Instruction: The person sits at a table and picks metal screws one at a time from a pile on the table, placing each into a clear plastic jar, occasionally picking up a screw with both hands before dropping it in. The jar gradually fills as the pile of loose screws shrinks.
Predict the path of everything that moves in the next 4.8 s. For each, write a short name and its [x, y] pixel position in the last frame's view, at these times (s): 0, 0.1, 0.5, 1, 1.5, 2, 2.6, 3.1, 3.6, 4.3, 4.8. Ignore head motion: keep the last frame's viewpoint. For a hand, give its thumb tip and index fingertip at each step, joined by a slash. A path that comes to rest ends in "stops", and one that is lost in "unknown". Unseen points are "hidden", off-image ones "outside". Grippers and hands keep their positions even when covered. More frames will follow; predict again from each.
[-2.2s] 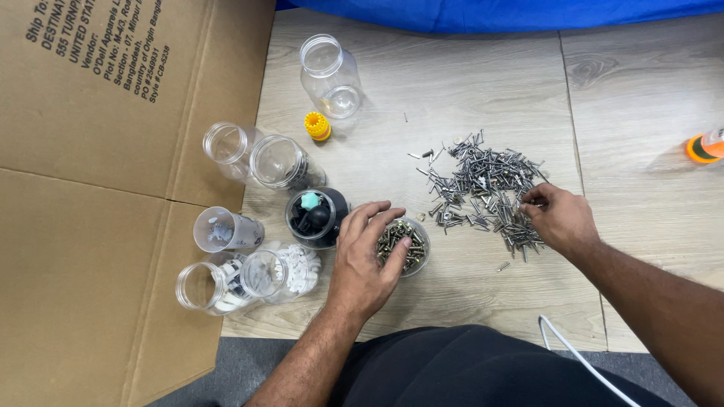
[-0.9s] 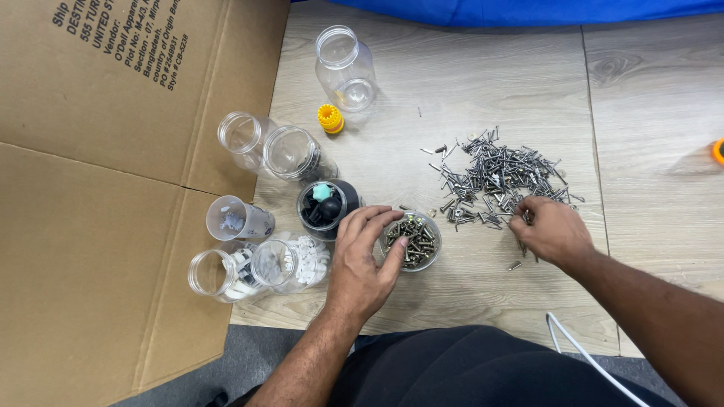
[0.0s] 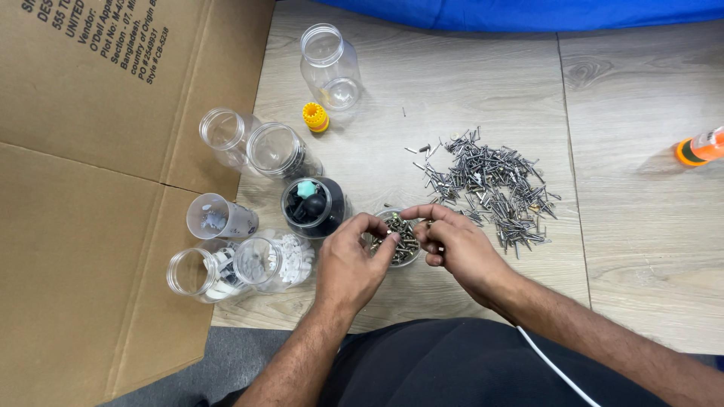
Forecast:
small bunch of metal screws: [430, 230] [422, 234] [422, 230] [421, 225] [421, 221] [397, 224] hidden hidden hidden hidden hidden
metal screw: hidden hidden hidden hidden hidden hidden hidden hidden hidden [479, 191] [416, 218]
left hand: [393, 241]/[381, 238] [395, 238]/[385, 228] [402, 246]/[404, 215] [408, 243]/[404, 225] [398, 245]/[389, 236] [399, 245]/[385, 224] [383, 233]/[382, 223] [382, 234]/[384, 225] [374, 230]/[378, 224] [377, 226]/[380, 221] [413, 232]/[418, 202]
right hand: [432, 233]/[407, 219] [423, 231]/[401, 221] [412, 233]/[404, 206] [410, 234]/[410, 205] [423, 231]/[405, 212] [404, 229]/[397, 218] [392, 242]/[388, 223] [455, 203]/[452, 198] [479, 207]/[473, 188] [481, 196]/[484, 197] [428, 229]/[425, 225]

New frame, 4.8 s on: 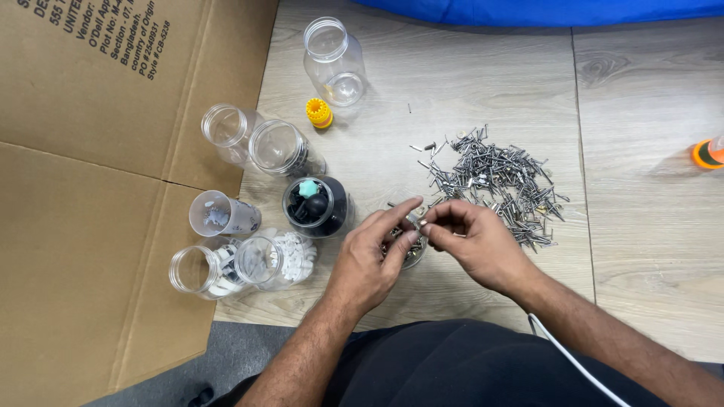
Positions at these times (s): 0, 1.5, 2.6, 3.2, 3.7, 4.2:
left hand: [412, 238]/[418, 207] [398, 260]/[398, 224] [395, 246]/[395, 228] [387, 244]/[391, 229] [390, 245]/[393, 230] [393, 241]/[396, 226]
right hand: [429, 233]/[426, 228] [404, 251]/[401, 247] [477, 192]/[480, 171] [477, 195]/[486, 190] [465, 193]/[464, 183] [474, 197]/[472, 189]

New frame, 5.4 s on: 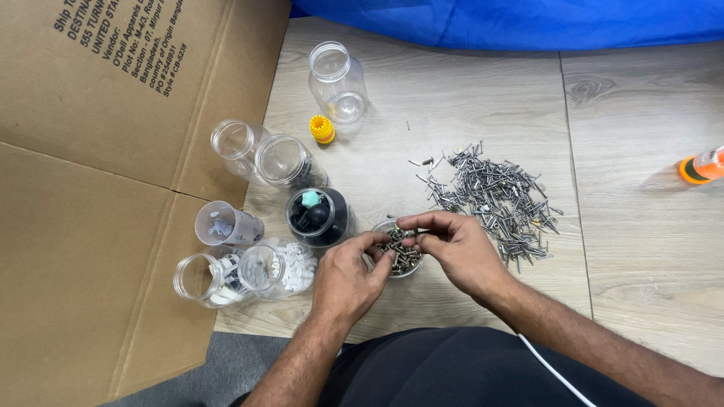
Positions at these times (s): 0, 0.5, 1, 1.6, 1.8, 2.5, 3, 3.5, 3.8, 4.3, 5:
right hand: [421, 240]/[403, 227] [399, 254]/[394, 232] [450, 221]/[445, 213] [512, 203]/[506, 193] [507, 216]/[511, 207] [513, 227]/[514, 220] [520, 228]/[519, 223] [494, 208]/[492, 197] [497, 213]/[500, 207] [497, 211]/[504, 204] [538, 180]/[534, 183]

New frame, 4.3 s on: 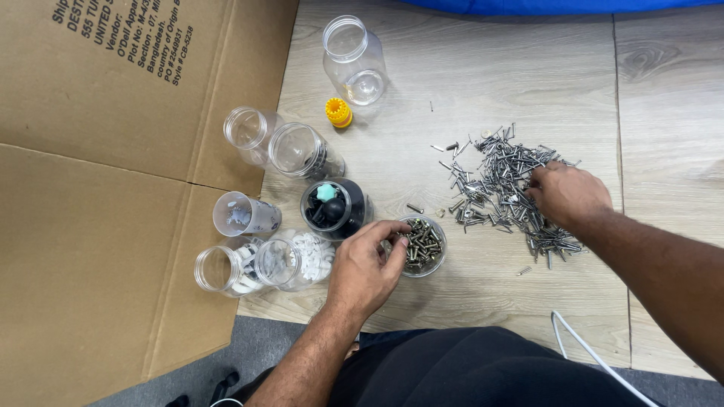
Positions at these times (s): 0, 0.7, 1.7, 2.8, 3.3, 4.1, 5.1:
small bunch of metal screws: hidden hidden [554, 185] [591, 184] [545, 202] [458, 235] hidden
left hand: [404, 242]/[407, 232] [403, 240]/[407, 230] [400, 242]/[405, 232] [404, 242]/[409, 232] [405, 242]/[409, 232] [418, 250]/[413, 234] [410, 253]/[410, 241]
right hand: [527, 197]/[536, 188] [577, 163]/[572, 166] [539, 191]/[544, 187] [593, 158]/[587, 174] [548, 201]/[555, 196] [435, 242]/[427, 244] [424, 243]/[413, 217]

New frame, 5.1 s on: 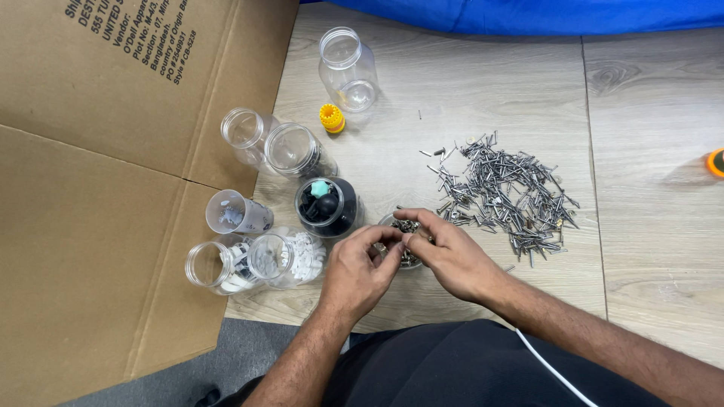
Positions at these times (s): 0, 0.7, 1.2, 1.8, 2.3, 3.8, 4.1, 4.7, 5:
left hand: [399, 248]/[398, 239] [387, 240]/[388, 224] [386, 240]/[387, 224] [382, 238]/[385, 220] [385, 240]/[389, 225] [382, 240]/[386, 229] [380, 236]/[384, 224] [377, 235]/[382, 224] [374, 233]/[379, 223]
right hand: [411, 239]/[402, 217] [410, 238]/[401, 227] [402, 239]/[396, 226] [400, 250]/[393, 237] [532, 263]/[532, 250] [464, 228]/[467, 218] [474, 223]/[474, 222] [470, 210]/[465, 209] [454, 221]/[446, 212]

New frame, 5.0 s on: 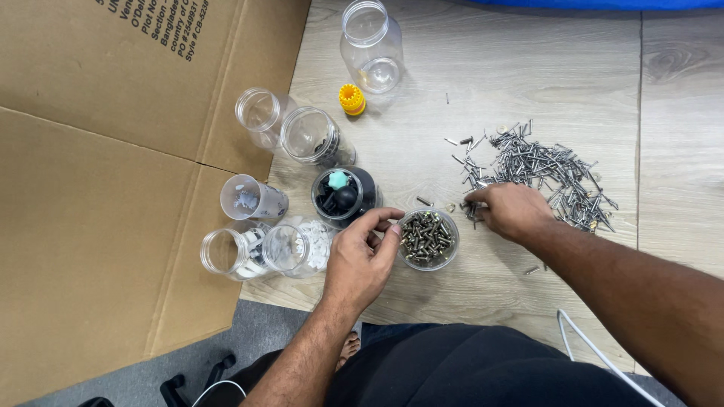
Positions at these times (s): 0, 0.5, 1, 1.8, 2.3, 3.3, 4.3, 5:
small bunch of metal screws: hidden hidden [499, 208] [472, 192] [431, 227] [431, 218] hidden hidden
left hand: [395, 229]/[401, 218] [396, 226]/[401, 214] [397, 226]/[403, 214] [422, 226]/[423, 203] [432, 238]/[431, 217] [428, 236]/[429, 223] [446, 247]/[438, 220] [441, 245]/[404, 230]
right hand: [479, 213]/[471, 201] [492, 204]/[494, 206] [482, 212]/[488, 215] [478, 195]/[468, 196] [435, 223]/[430, 237] [436, 227]/[431, 192] [446, 224]/[431, 169] [454, 231]/[433, 190]

